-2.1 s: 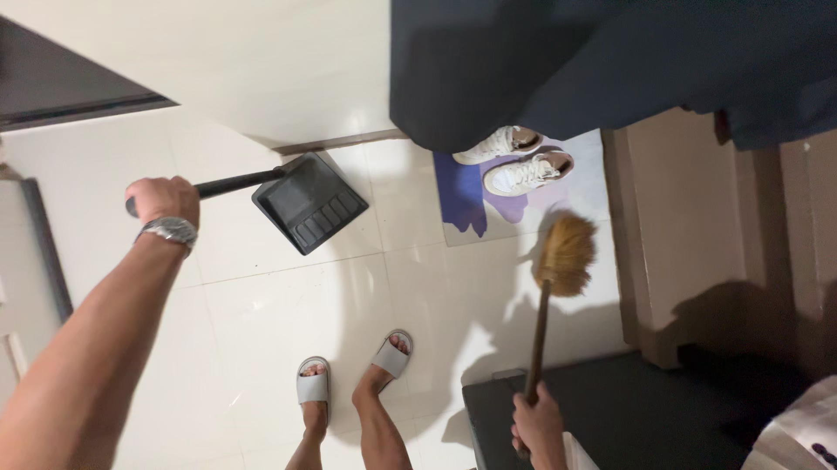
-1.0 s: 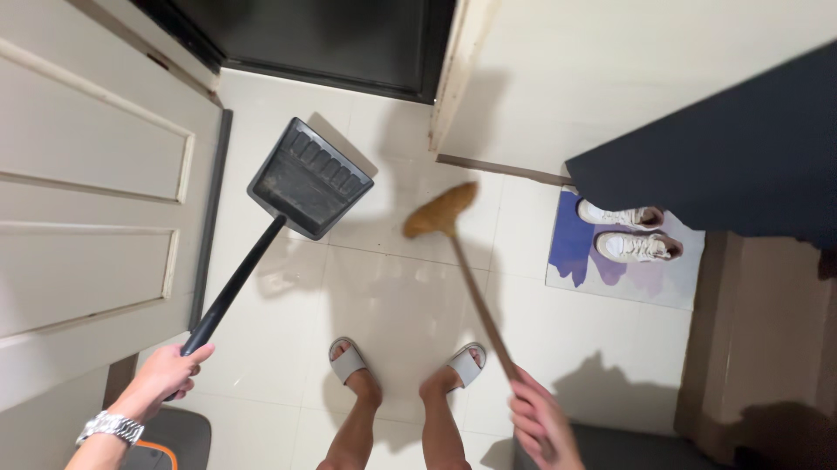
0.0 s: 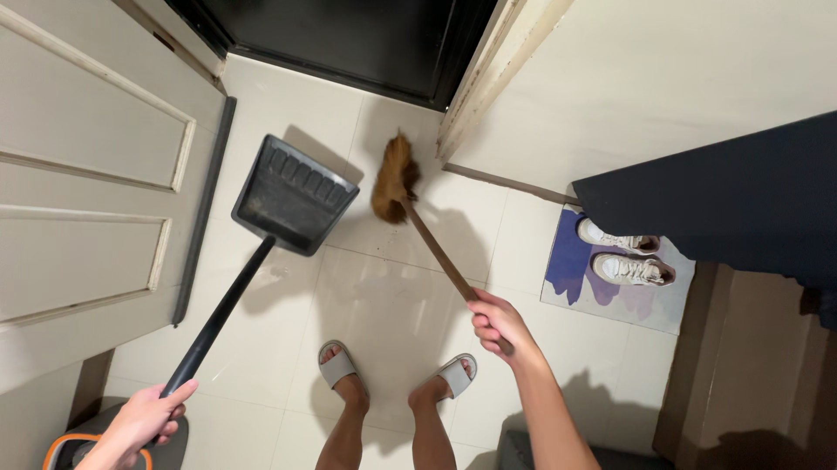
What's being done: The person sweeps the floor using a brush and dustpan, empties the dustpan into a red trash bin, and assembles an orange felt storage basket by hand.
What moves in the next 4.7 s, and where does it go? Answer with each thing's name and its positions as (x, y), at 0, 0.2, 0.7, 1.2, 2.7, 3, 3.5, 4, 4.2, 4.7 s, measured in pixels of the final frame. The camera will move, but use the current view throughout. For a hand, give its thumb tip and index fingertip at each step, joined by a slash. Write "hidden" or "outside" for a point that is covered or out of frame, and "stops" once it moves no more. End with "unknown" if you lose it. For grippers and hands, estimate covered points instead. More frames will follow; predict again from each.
black long-handled dustpan: (289, 206) (283, 187) (270, 175) (219, 227) (191, 292) (189, 296) (173, 312) (158, 336) (159, 339) (132, 373)
brown soft-bristle broom: (398, 189) (419, 191) (442, 331) (335, 209) (319, 143) (251, 233) (198, 219) (208, 227) (155, 306) (125, 195)
left hand: (194, 384)/(174, 408) (188, 377)/(169, 403) (199, 357)/(187, 379) (138, 436)/(136, 439) (168, 346)/(175, 343) (162, 347)/(166, 344) (136, 388)/(142, 381) (134, 403)/(137, 400) (133, 398)/(142, 395) (100, 460)/(115, 455)
right hand: (470, 305)/(465, 290) (509, 367)/(501, 348) (461, 425)/(459, 413) (424, 354)/(421, 337) (381, 222)/(390, 198) (336, 290)/(338, 276) (372, 260)/(368, 242) (290, 274)/(296, 248) (263, 310)/(271, 293) (257, 245)/(262, 229)

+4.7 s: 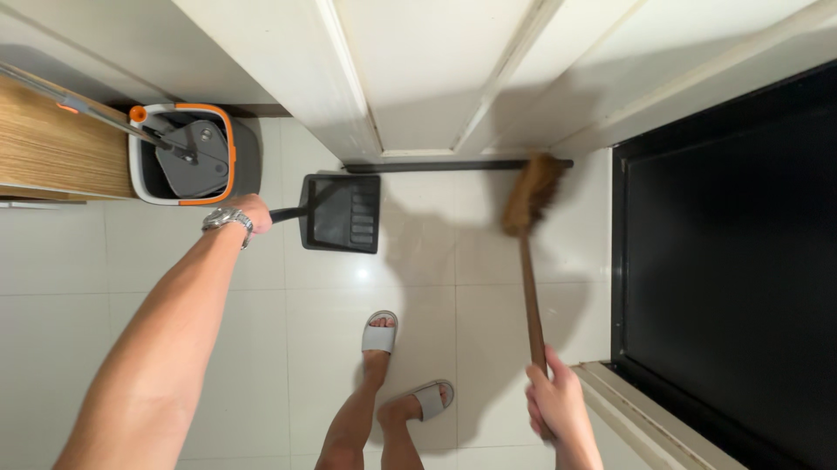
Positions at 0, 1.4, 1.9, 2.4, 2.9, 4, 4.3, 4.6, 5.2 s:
black long-handled dustpan: (332, 211) (279, 318) (266, 401) (265, 441) (265, 463) outside outside outside outside
brown soft-bristle broom: (527, 209) (393, 215) (335, 278) (302, 366) (358, 297) (265, 341) (235, 360) outside outside
left hand: (253, 223)/(256, 227) (226, 438)/(218, 424) outside outside outside outside outside outside outside
right hand: (529, 368)/(533, 349) (443, 337)/(448, 307) (505, 355)/(489, 320) (427, 411)/(417, 390) (504, 381)/(500, 352) (415, 399)/(405, 368) (337, 405)/(339, 379) outside outside/(223, 464)

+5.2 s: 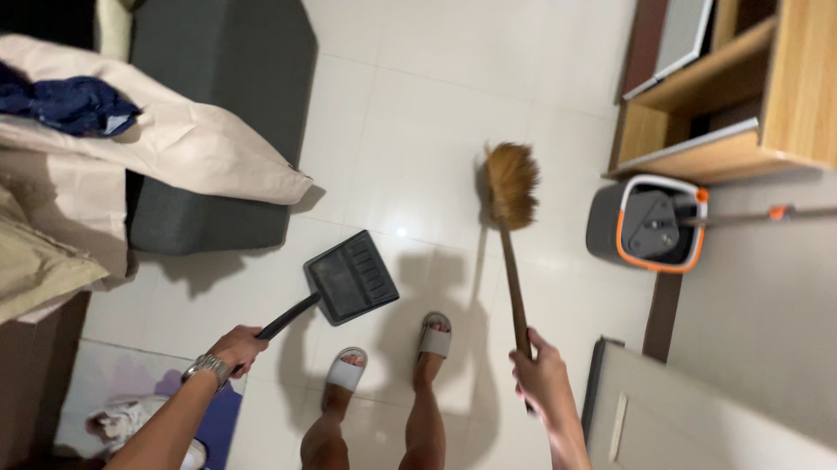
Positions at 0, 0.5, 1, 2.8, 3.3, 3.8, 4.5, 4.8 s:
black long-handled dustpan: (343, 283) (319, 288) (313, 293) hidden hidden outside (532, 468) (528, 454)
brown soft-bristle broom: (507, 198) (408, 167) (337, 227) (76, 383) (73, 414) outside outside outside
left hand: (265, 345)/(266, 344) (265, 340)/(270, 349) (263, 384)/(259, 379) unknown
right hand: (512, 356)/(520, 336) (454, 266)/(454, 258) (528, 329)/(507, 302) (199, 354)/(195, 331) (182, 348)/(173, 337) (293, 409)/(295, 404) outside outside

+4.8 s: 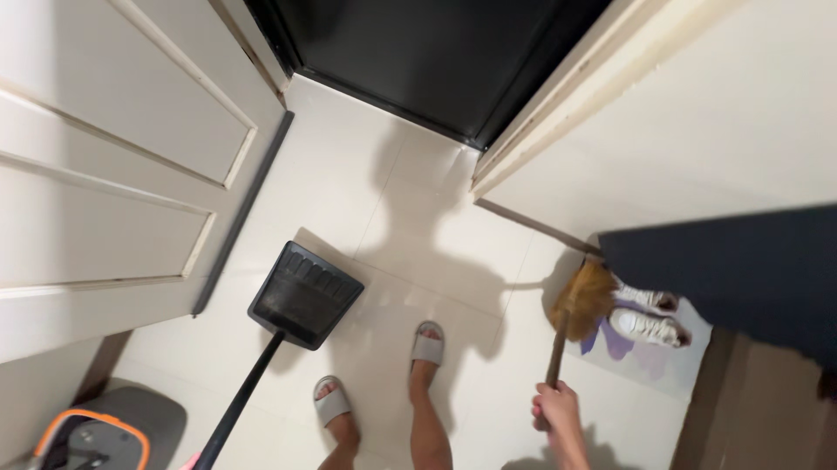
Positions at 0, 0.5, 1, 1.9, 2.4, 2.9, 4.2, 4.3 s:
black long-handled dustpan: (299, 304) (312, 286) (280, 291) (232, 299) (217, 297) (204, 316) (189, 322) (188, 320)
brown soft-bristle broom: (577, 307) (418, 193) (391, 116) (246, 148) (305, 156) (218, 176) (250, 254) (203, 284)
left hand: (239, 440)/(228, 424) (274, 417)/(259, 407) (253, 437)/(240, 428) (230, 424)/(219, 421) (203, 396)/(194, 392) (178, 412)/(177, 400) (179, 365)/(185, 365) (176, 369)/(183, 368)
right hand: (537, 384)/(536, 383) (465, 280)/(459, 272) (425, 218)/(428, 204) (368, 183)/(352, 173) (466, 179)/(454, 162) (334, 226)/(331, 213) (349, 273)/(350, 265) (336, 276)/(336, 272)

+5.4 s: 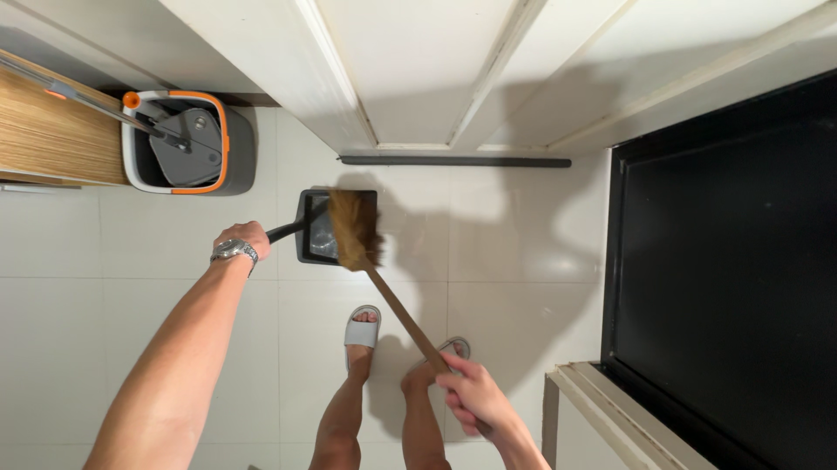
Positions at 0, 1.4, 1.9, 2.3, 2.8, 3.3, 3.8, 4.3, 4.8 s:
black long-handled dustpan: (322, 228) (280, 240) (269, 247) (255, 253) (222, 270) (220, 270) (349, 267) (563, 338) outside
brown soft-bristle broom: (356, 242) (385, 203) (344, 247) (322, 224) (348, 223) (241, 259) (519, 294) (601, 439) outside
left hand: (254, 245)/(254, 243) (190, 286)/(199, 284) (184, 288)/(188, 286) (160, 310)/(168, 295) (134, 316)/(139, 319) (152, 322)/(160, 316) (259, 349)/(265, 328) (470, 420)/(467, 371) outside/(569, 464)
right hand: (447, 384)/(440, 355) (494, 405)/(492, 372) (392, 379)/(399, 348) (447, 418)/(446, 385) (371, 359)/(383, 334) (395, 413)/(393, 386) (504, 448)/(504, 436) (597, 453)/(555, 454) (591, 452)/outside

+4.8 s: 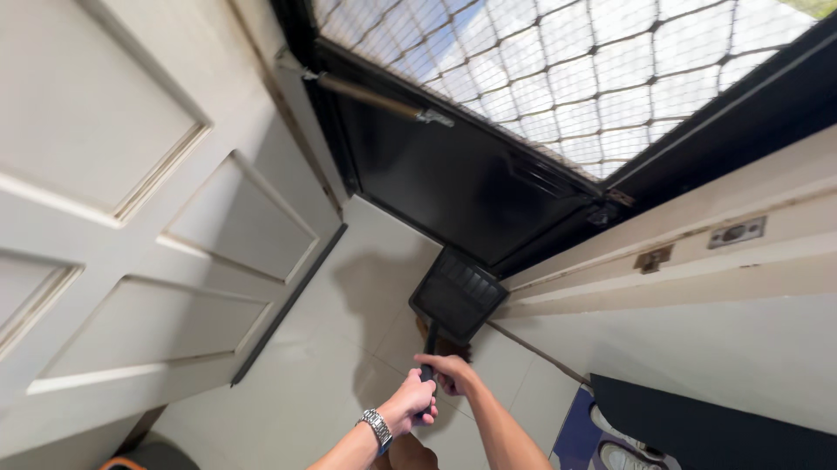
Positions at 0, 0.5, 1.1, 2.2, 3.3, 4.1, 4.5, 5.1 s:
black long-handled dustpan: (452, 303) (454, 288) (453, 259) (475, 205) (738, 130) outside outside outside
brown soft-bristle broom: (452, 347) (460, 342) (450, 309) (448, 243) (703, 170) outside outside outside
black screen door: (504, 131) (504, 131) (475, 130) (435, 90) (423, 43) hidden hidden hidden
left hand: (431, 387)/(419, 370) (441, 374)/(424, 356) (494, 192)/(516, 191) (541, 128)/(549, 131) (520, 0)/(512, 7) outside/(817, 179) outside outside
right hand: (419, 353)/(432, 372) (420, 351)/(420, 359) (410, 321)/(416, 332) (406, 234)/(404, 245) (676, 175)/(673, 184) outside outside outside

